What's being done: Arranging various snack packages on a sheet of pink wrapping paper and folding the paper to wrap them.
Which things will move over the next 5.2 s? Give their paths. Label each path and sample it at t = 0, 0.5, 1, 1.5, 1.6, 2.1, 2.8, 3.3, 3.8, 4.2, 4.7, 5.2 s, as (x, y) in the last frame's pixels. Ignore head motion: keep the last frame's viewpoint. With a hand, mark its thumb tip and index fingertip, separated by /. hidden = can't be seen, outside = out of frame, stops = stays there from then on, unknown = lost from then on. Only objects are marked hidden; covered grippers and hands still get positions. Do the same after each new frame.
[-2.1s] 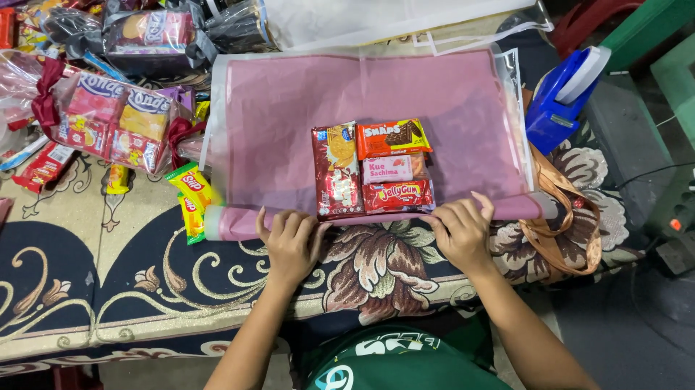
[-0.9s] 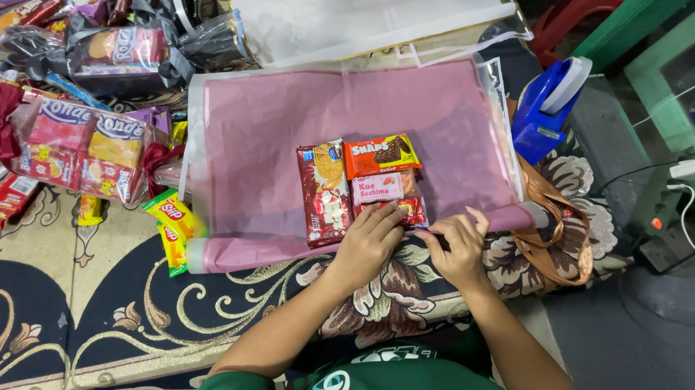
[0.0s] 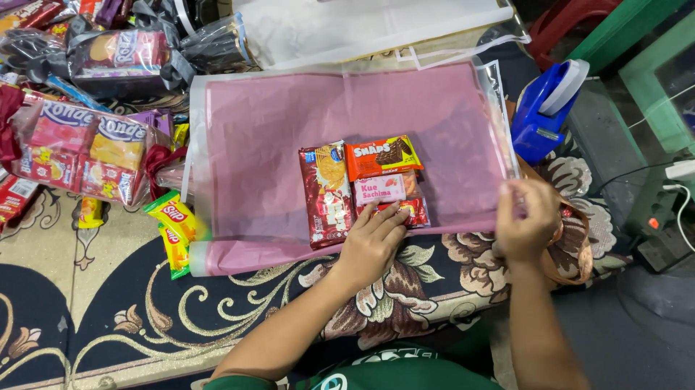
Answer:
right hand: (507, 185)/(508, 188) (559, 127)/(558, 128) (559, 124)/(560, 130) (558, 143)/(558, 145) (556, 147)/(557, 150) (547, 154)/(549, 152) (536, 155)/(541, 154) (536, 156)/(540, 153) (512, 170)/(515, 161) (522, 163)/(525, 159) (441, 217)/(435, 216) (426, 225)/(423, 217)

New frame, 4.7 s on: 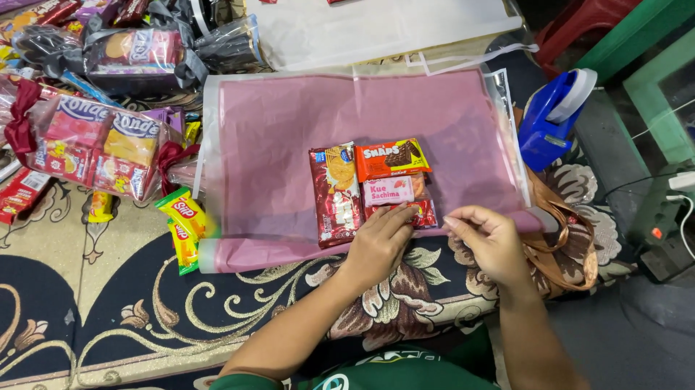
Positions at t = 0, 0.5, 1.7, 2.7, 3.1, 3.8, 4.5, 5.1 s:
right hand: (449, 221)/(443, 219) (433, 228)/(430, 220) (429, 230)/(431, 217) (427, 236)/(431, 220) (427, 236)/(434, 219) (427, 237)/(436, 221) (426, 231)/(451, 218) (422, 233)/(425, 218)

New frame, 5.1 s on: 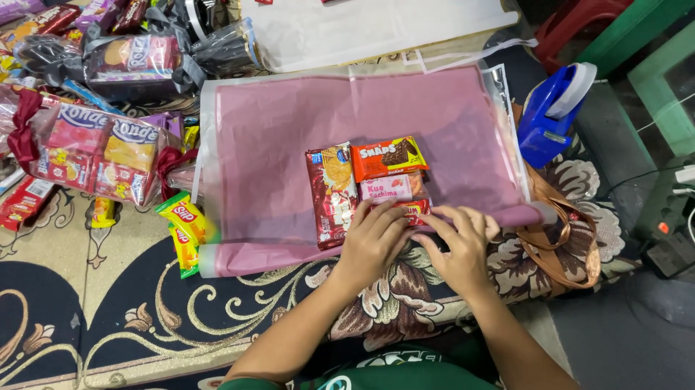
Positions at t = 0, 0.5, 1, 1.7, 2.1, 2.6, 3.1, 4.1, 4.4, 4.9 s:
left hand: (414, 228)/(408, 221) (346, 255)/(333, 239) (339, 251)/(333, 246) (334, 248)/(321, 247) (331, 245)/(323, 244) (331, 245)/(322, 237) (323, 248)/(324, 252) (324, 243)/(324, 239) stops
right hand: (419, 233)/(422, 218) (384, 229)/(378, 216) (341, 221)/(331, 201) (339, 222)/(336, 204) (339, 223)/(337, 203) (341, 223)/(335, 203) (341, 223)/(335, 202) (344, 223)/(340, 204) (435, 138)/(441, 132) (584, 137)/(585, 132)

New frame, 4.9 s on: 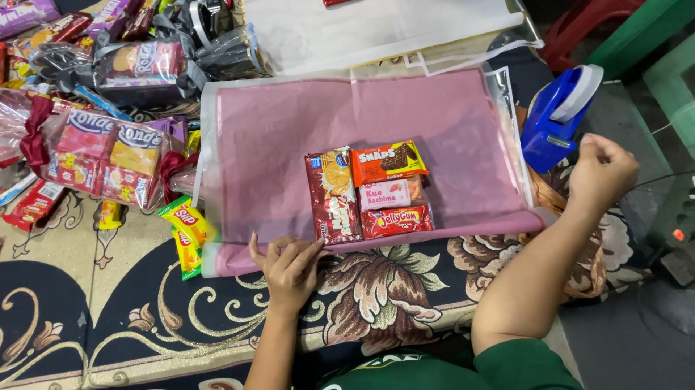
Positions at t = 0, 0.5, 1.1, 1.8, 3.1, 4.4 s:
right hand: (588, 141)/(589, 135) (567, 134)/(572, 133) (575, 137)/(572, 142) (555, 160)/(553, 159) (479, 175)/(481, 170) (354, 265)/(332, 248)

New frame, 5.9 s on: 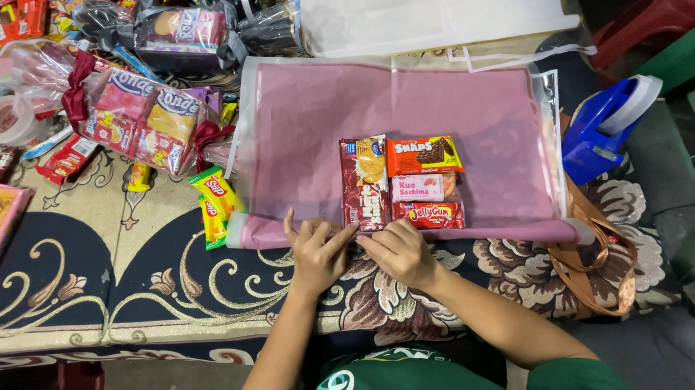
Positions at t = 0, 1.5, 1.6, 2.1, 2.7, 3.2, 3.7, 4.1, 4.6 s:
pink wrapping paper: (394, 152) (394, 153) (394, 153) (394, 152) (392, 150) (391, 147) (395, 175) (398, 182) (399, 186)
left hand: (347, 235)/(356, 228) (352, 233)/(355, 226) (336, 228)/(340, 218) (339, 234)/(339, 225) (342, 234)/(343, 227) (345, 233)/(342, 226) (348, 235)/(346, 228) (386, 257)/(393, 243) (380, 237)/(385, 227)
right hand: (364, 242)/(360, 242) (378, 239)/(388, 240) (381, 237)/(390, 239) (421, 114)/(418, 107) (398, 69)/(401, 54) (415, 49)/(426, 47) (418, 164)/(425, 163) (413, 202)/(416, 203) (412, 218)/(412, 226)

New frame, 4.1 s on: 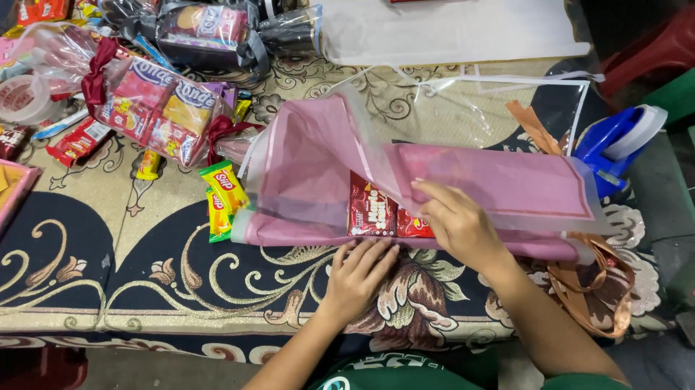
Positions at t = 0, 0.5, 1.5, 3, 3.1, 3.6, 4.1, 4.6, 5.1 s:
pink wrapping paper: (407, 190) (408, 193) (410, 194) (405, 180) (406, 176) (410, 168) (412, 188) (403, 194) (370, 196)
bundle of snack packets: (406, 196) (406, 196) (408, 196) (413, 188) (414, 184) (418, 171) (411, 190) (405, 197) (376, 207)
clear plastic sheet with white border: (467, 117) (467, 117) (467, 117) (467, 117) (467, 117) (467, 117) (467, 117) (467, 117) (461, 151)
left hand: (389, 263)/(398, 249) (386, 243)/(391, 233) (360, 264)/(323, 241) (369, 248)/(352, 217) (360, 232)/(338, 206) (387, 221)/(367, 199) (399, 217)/(386, 208) (392, 213)/(381, 217) (357, 223)/(336, 202)
right hand: (420, 211)/(423, 212) (418, 226)/(417, 234) (401, 247)/(400, 226) (402, 225)/(411, 197) (402, 219)/(413, 190) (408, 200)/(423, 170) (401, 215)/(395, 202) (391, 258)/(387, 231) (521, 182)/(514, 171)

